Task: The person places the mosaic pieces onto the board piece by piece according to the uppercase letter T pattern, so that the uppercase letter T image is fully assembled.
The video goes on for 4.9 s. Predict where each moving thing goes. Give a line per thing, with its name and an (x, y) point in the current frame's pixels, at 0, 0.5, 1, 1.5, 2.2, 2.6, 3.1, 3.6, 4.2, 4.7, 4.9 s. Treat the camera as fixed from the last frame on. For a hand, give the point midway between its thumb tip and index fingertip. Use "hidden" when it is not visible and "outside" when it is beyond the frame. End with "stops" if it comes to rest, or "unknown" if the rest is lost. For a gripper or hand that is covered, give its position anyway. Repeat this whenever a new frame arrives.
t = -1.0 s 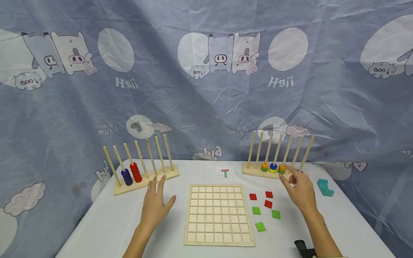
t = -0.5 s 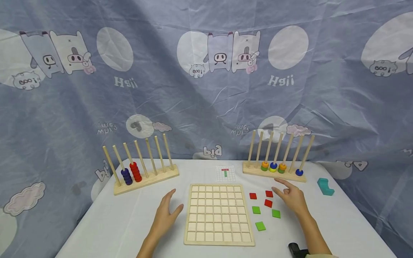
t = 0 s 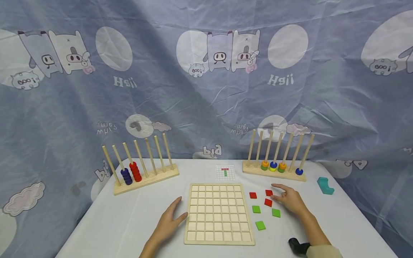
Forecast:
red square tile: (269, 193) (269, 193) (269, 193) (270, 192) (241, 183) (225, 185) (222, 193) stops
left hand: (189, 205) (195, 215) stops
right hand: (276, 191) (275, 194) (275, 194) (276, 193) (247, 184) (230, 187) (227, 193) (228, 194) (228, 193) (251, 190) (258, 191)

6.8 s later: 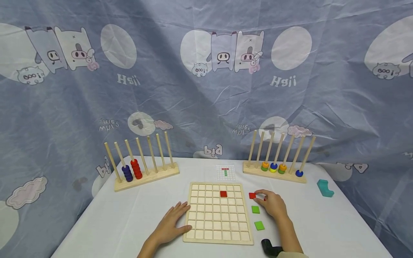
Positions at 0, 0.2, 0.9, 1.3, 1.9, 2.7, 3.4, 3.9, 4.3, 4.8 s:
red square tile: (252, 196) (253, 196) (248, 192) (230, 193) (217, 191) stops
right hand: (260, 197) (260, 198) (256, 193) (236, 194) (223, 192) (222, 194) (223, 193) (231, 193) (254, 194) (276, 199)

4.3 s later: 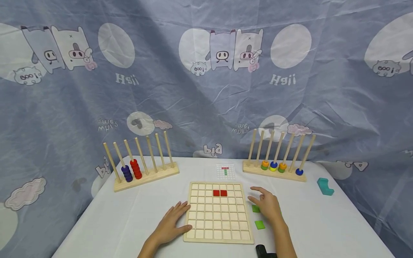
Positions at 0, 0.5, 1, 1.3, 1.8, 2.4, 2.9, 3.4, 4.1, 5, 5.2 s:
red square tile: (268, 201) (268, 201) (268, 201) (268, 201) (268, 201) (268, 200) (268, 201) (264, 196) (225, 197) (209, 192) (209, 192)
right hand: (254, 193) (276, 198) (275, 200) (274, 201) (274, 203) (274, 203) (274, 203) (270, 198) (230, 199) (214, 192) (214, 192)

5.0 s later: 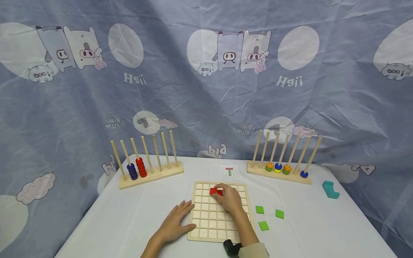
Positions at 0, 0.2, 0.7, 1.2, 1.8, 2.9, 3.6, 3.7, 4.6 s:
right hand: (218, 192) (218, 192) (218, 192) (218, 193) (218, 192) (250, 200) (266, 206) (267, 207) (267, 210)

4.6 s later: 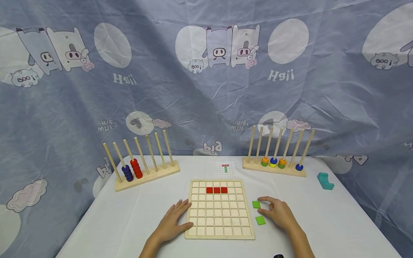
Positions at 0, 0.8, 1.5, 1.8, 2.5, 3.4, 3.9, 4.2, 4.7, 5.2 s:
green square tile: (256, 205) (256, 204) (257, 204) (257, 204) (255, 199) (224, 195) (218, 193) (218, 193) stops
right hand: (263, 205) (262, 206) (263, 206) (264, 205) (262, 201) (230, 196) (224, 194) stops

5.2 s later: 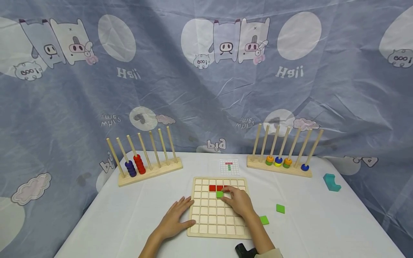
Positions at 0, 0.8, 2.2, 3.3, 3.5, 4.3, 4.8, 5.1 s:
green square tile: (280, 209) (280, 209) (280, 209) (281, 208) (280, 208) (266, 204) (243, 201) (228, 200)
right hand: (225, 195) (232, 195) (286, 206) (285, 210) (285, 210) (271, 205) (247, 202) (232, 201)

